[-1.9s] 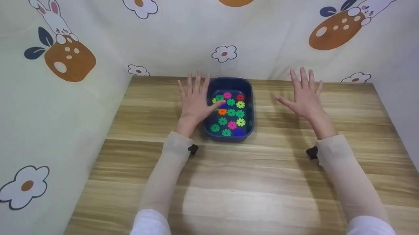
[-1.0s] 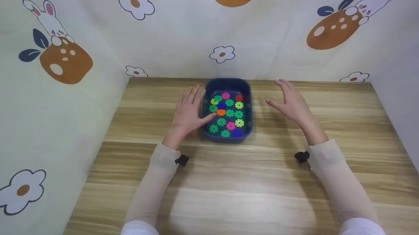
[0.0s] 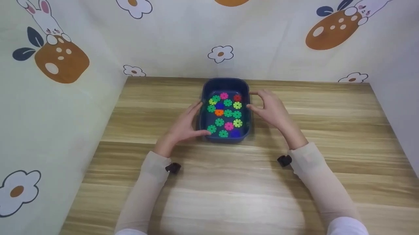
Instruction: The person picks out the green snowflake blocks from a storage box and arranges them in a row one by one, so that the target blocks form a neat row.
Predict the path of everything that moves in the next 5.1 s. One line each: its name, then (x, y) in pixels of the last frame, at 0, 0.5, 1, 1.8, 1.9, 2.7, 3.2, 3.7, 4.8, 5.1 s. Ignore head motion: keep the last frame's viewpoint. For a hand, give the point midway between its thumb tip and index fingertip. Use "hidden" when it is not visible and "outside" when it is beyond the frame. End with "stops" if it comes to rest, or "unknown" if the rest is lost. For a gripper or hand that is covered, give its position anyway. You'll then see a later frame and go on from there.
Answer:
green snowflake block: (211, 129) (211, 129) (211, 129) (211, 129) (211, 129) (213, 128) (212, 128) (210, 124) (221, 108) (229, 103)
right hand: (246, 101) (227, 104) (216, 112) (209, 124) (210, 127) (210, 129) (209, 128) (207, 124) (221, 106) (228, 102)

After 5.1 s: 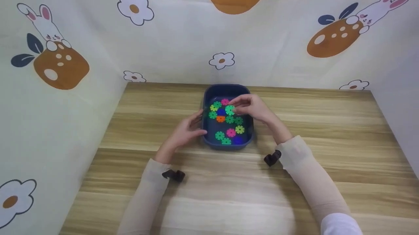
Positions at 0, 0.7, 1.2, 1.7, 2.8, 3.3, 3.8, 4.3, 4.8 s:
green snowflake block: (230, 110) (243, 102) (253, 95) (261, 94) (268, 100) (267, 104) stops
right hand: (229, 109) (242, 101) (252, 95) (260, 93) (268, 100) (266, 104) (270, 103) stops

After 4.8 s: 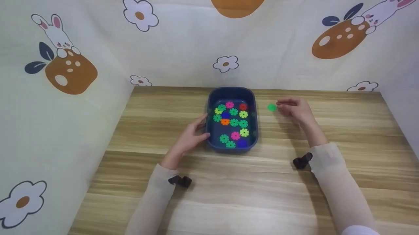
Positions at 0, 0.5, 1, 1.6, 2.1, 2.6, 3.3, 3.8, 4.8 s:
right hand: (277, 105) (274, 106) (263, 108) (242, 113) (223, 118) (219, 131) (220, 139) (221, 140) (217, 134)

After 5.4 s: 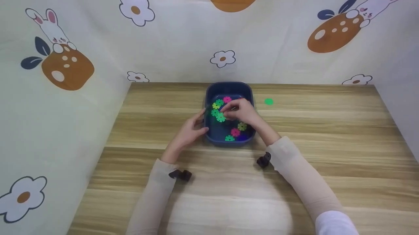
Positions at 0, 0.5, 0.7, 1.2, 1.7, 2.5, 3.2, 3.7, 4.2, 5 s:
green snowflake block: (221, 117) (227, 110) (232, 106) (244, 99) (257, 94) (274, 95) (280, 98) (279, 100) stops
right hand: (220, 115) (227, 108) (232, 104) (245, 97) (259, 93) (275, 94) (281, 98) stops

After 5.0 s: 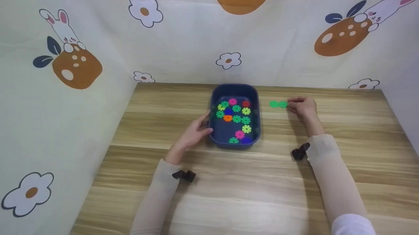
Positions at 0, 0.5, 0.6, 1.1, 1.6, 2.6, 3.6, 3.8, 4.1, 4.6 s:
right hand: (286, 104) (287, 103) (286, 103) (283, 103) (276, 102) (242, 107) (224, 130) (224, 133) (224, 142) (223, 143)

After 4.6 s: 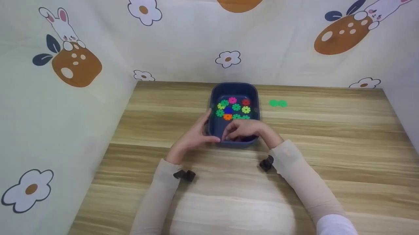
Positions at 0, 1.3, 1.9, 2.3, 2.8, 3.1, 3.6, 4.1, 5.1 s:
green snowflake block: hidden (225, 129) (224, 122) (228, 114) (241, 101) (250, 96) (264, 91) (281, 89) (294, 96)
right hand: (222, 141) (221, 128) (222, 121) (227, 113) (240, 100) (249, 96) (263, 91) (279, 89) (294, 98)

